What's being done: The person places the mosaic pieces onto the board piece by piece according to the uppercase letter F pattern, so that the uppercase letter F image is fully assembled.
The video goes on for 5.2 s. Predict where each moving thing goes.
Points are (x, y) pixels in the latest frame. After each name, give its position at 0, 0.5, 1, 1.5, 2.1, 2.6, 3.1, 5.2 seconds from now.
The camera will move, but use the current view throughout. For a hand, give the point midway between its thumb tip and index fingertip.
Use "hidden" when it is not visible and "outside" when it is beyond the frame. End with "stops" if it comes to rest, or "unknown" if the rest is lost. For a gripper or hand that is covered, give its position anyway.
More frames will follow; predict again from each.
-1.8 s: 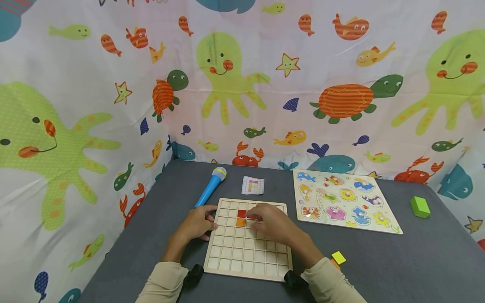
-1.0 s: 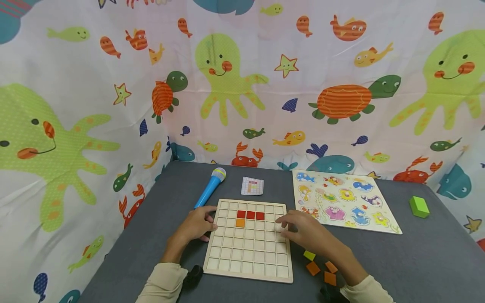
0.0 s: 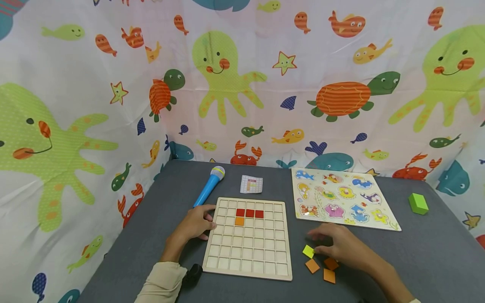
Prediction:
orange square tile: (331, 263) (331, 263) (331, 263) (333, 260) (322, 251) (308, 247) (291, 241) (245, 230)
right hand: (310, 243) (322, 252) (326, 258) (329, 259) (318, 251) (305, 246) (289, 240) (246, 229)

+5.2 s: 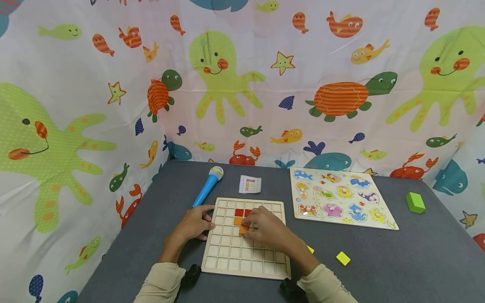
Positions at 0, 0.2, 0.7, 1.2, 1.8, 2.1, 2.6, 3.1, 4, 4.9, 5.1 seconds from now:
right hand: (245, 229) (242, 230) (240, 229) (240, 230) (248, 232) (261, 234) (282, 237) (296, 243) (304, 261) (303, 259) (301, 258)

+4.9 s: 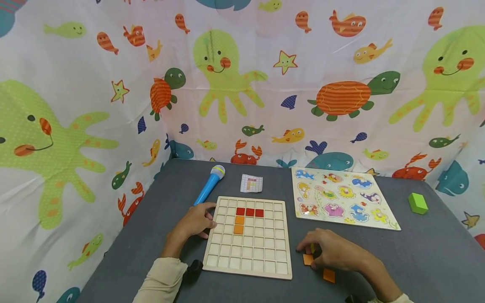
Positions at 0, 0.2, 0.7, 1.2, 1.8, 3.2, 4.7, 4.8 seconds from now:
orange square tile: (308, 259) (306, 257) (298, 252) (286, 249) (266, 242) (240, 239) stops
right hand: (304, 258) (303, 257) (294, 251) (283, 248) (265, 241) (240, 238) (249, 237) (253, 238)

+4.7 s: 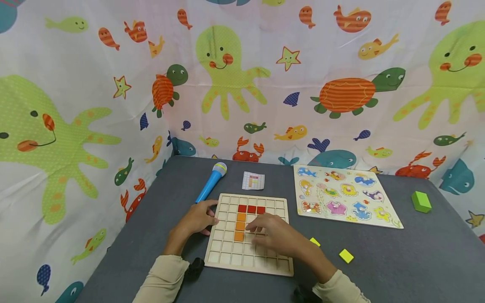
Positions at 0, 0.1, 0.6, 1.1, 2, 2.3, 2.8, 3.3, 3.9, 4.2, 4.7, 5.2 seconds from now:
orange square tile: (330, 272) (330, 272) (330, 272) (330, 272) (329, 272) (329, 271) (329, 263) (318, 251) (292, 243) (278, 243) (258, 244) (245, 246)
right hand: (250, 234) (254, 235) (279, 239) (298, 246) (326, 263) (328, 265) (329, 261) (315, 251) (289, 242) (277, 243) (259, 243) (245, 245)

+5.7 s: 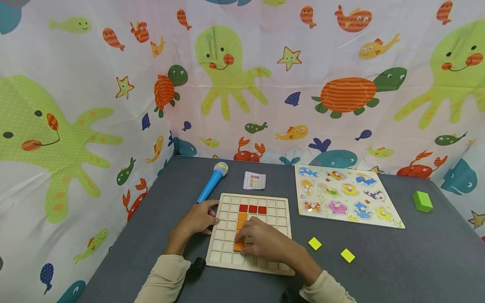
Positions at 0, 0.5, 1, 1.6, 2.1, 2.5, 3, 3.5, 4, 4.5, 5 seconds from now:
yellow square tile: (314, 243) (314, 243) (314, 243) (314, 243) (314, 243) (314, 243) (314, 243) (314, 243) (316, 243) (313, 237) (303, 234)
right hand: (240, 246) (240, 246) (241, 244) (244, 244) (261, 241) (276, 242) (296, 238) (307, 241) (313, 241) (311, 238) (301, 234)

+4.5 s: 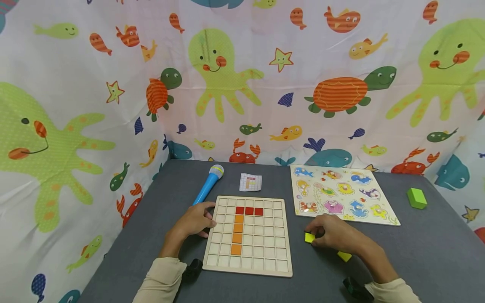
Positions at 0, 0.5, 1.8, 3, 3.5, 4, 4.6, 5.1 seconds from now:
yellow square tile: (309, 237) (299, 234) (261, 229) (248, 228) stops
right hand: (308, 238) (298, 234) (263, 228) (249, 227) (250, 227) (256, 226) (277, 227) (299, 228)

